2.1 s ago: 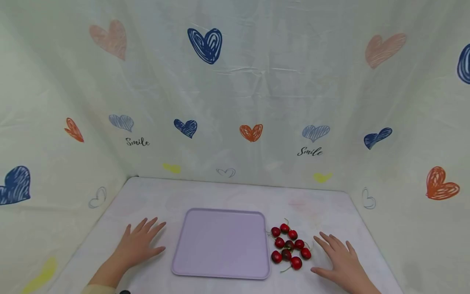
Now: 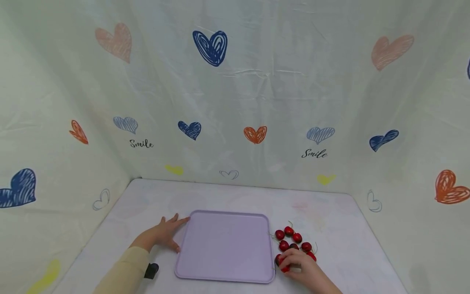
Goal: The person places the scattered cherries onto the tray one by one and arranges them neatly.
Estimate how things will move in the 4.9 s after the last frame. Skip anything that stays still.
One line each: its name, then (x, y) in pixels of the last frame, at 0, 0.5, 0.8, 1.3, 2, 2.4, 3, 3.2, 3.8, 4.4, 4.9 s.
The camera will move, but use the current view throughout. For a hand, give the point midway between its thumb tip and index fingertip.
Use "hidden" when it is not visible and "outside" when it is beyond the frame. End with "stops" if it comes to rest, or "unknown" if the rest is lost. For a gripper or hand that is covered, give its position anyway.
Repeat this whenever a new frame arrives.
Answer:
red cherry: (286, 267) (264, 261) (249, 256) (229, 245) (213, 234) (209, 232) (204, 227) (202, 225) (198, 225) stops
right hand: (279, 275) (258, 271) (244, 267) (224, 254) (208, 241) (202, 237) (198, 232) (197, 230) (194, 229) stops

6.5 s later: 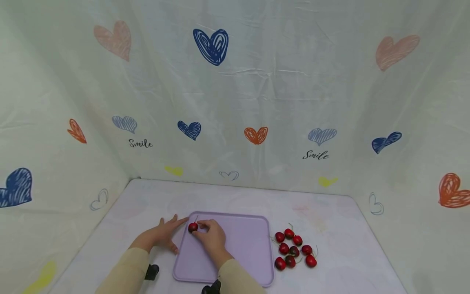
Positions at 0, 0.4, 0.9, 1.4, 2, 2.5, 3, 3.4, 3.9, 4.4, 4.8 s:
red cherry: (280, 264) (280, 264) (280, 264) (280, 264) (280, 264) (280, 264) (280, 263) (280, 262) (282, 263) (275, 256) (258, 249)
right hand: (191, 231) (195, 231) (213, 232) (242, 243) (262, 260) (275, 263) (277, 262) (276, 264) (276, 263) (267, 256) (251, 251)

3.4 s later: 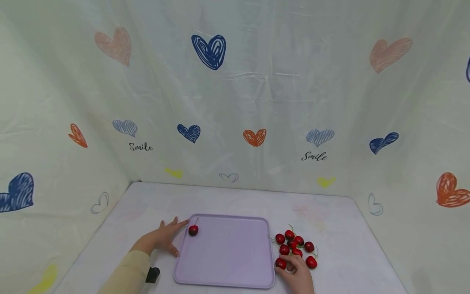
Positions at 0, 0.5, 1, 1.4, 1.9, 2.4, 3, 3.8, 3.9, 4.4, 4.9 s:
red cherry: (281, 264) (282, 264) (275, 257) (258, 251) (241, 242) (225, 236) (216, 232) (207, 229) stops
right hand: (276, 265) (277, 265) (267, 258) (251, 253) (235, 247) (221, 239) (213, 236) (203, 233) stops

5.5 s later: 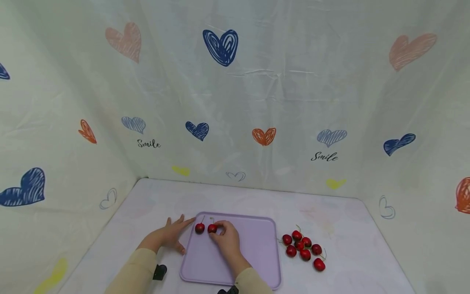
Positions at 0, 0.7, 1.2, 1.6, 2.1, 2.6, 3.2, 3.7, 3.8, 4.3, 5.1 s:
red cherry: (291, 252) (291, 252) (291, 252) (291, 252) (291, 252) (291, 252) (291, 252) (291, 250) (291, 250) (290, 250) (283, 246)
right hand: (209, 233) (209, 232) (209, 233) (209, 232) (228, 233) (259, 243) (284, 251) (289, 252) (289, 252) (289, 252) (277, 245)

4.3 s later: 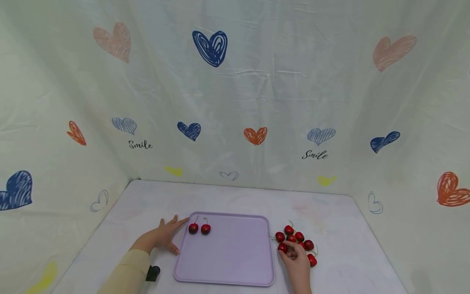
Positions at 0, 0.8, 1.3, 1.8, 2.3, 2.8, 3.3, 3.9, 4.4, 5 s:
red cherry: (283, 247) (276, 243) (259, 239) (246, 235) (233, 232) (224, 229) (219, 230) stops
right hand: (282, 249) (270, 243) (252, 240) (239, 237) (229, 235) (219, 233) (215, 234) stops

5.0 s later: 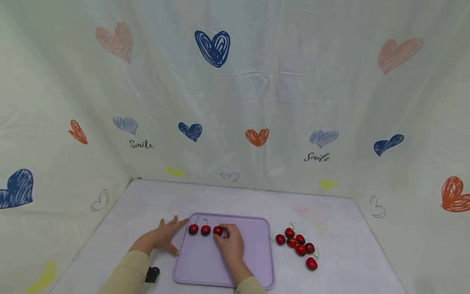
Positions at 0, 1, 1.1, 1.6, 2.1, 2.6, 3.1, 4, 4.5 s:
right hand: (214, 235) (213, 234) (213, 234) (214, 233) (215, 234) (215, 234) (215, 235) (222, 235) (248, 240)

